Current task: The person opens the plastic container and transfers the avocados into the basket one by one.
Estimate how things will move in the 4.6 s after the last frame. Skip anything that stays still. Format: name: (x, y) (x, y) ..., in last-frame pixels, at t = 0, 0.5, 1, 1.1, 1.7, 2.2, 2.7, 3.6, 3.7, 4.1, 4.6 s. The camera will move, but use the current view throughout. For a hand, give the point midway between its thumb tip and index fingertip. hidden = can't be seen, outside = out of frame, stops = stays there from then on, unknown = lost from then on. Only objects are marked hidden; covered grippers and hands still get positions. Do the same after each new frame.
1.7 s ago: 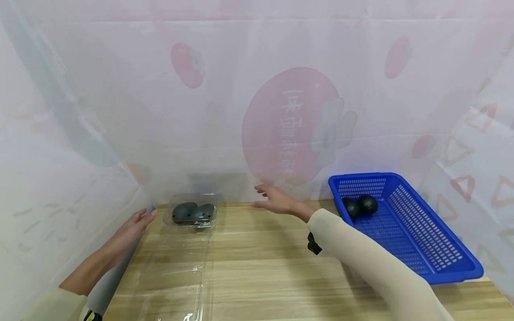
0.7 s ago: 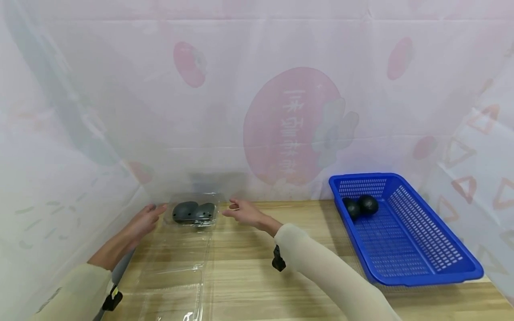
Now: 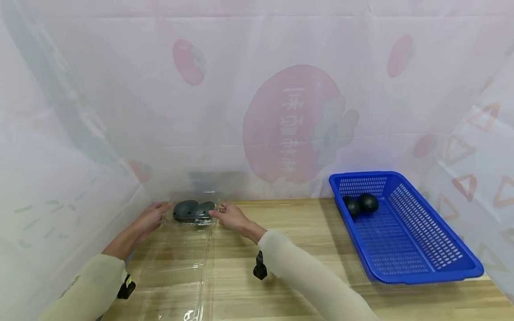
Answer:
clear plastic clamshell container: (193, 211) (192, 211) (193, 211) (194, 210) (204, 204) (216, 204) (229, 208) (257, 222) (260, 224) (268, 229) (273, 234)
dark green avocado: (205, 211) (204, 211) (205, 211) (206, 209) (215, 202) (227, 201) (240, 206) (267, 222) (271, 224) (279, 230) (283, 236)
dark green avocado: (185, 210) (184, 210) (185, 210) (186, 208) (195, 203) (207, 203) (219, 208) (247, 222) (249, 224) (258, 230) (262, 235)
right hand: (209, 206) (209, 206) (210, 205) (210, 204) (222, 197) (235, 196) (250, 200) (278, 217) (281, 219) (290, 226) (294, 233)

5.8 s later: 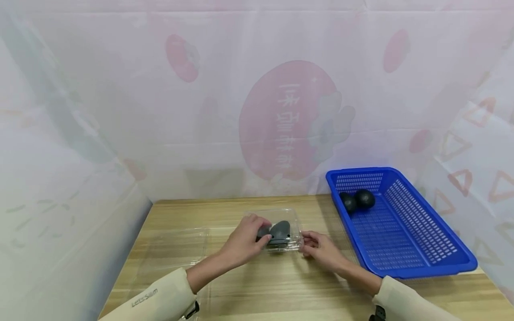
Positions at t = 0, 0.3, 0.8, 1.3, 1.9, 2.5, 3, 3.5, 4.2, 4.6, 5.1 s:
left hand: (264, 231) (277, 239) (291, 242) (293, 245) (292, 244) (292, 243) (295, 242) (286, 236) (252, 226) (242, 226) (230, 238)
right hand: (293, 241) (293, 247) (293, 247) (293, 247) (291, 247) (291, 248) (291, 246) (292, 249) (299, 242) (290, 236) (268, 239)

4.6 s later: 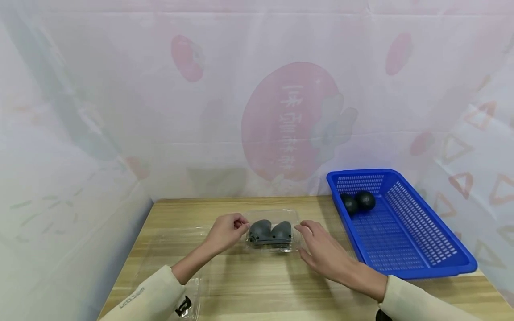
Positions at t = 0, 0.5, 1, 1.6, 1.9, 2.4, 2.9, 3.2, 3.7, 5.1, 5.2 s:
left hand: (243, 226) (231, 238) (239, 253) (241, 253) (241, 253) (241, 252) (241, 252) (240, 252) (240, 254) (244, 231) (245, 231)
right hand: (290, 236) (269, 239) (250, 242) (243, 247) (242, 249) (241, 249) (242, 248) (241, 246) (248, 243) (268, 211) (267, 209)

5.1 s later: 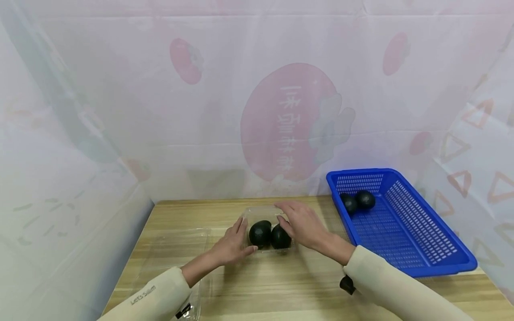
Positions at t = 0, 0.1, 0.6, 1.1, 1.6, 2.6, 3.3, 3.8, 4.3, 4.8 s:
left hand: (245, 232) (245, 231) (249, 230) (249, 230) (250, 233) (250, 240) stops
right hand: (268, 211) (267, 209) (269, 196) (278, 186) (283, 184) (291, 199) (290, 205) (290, 207) (292, 204) (289, 201)

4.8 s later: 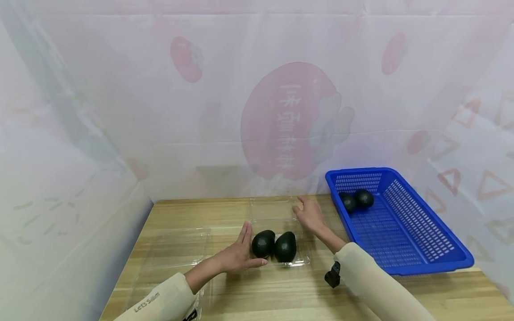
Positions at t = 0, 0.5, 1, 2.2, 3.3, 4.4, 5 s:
right hand: (289, 200) (283, 202) (278, 210) (275, 239) (272, 248) (271, 249) (270, 241)

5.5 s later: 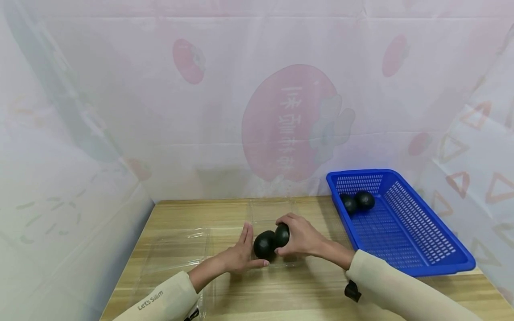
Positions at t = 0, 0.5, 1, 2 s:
dark green avocado: (284, 235) (285, 232) (291, 227) (313, 216)
right hand: (269, 237) (270, 234) (275, 229) (295, 218)

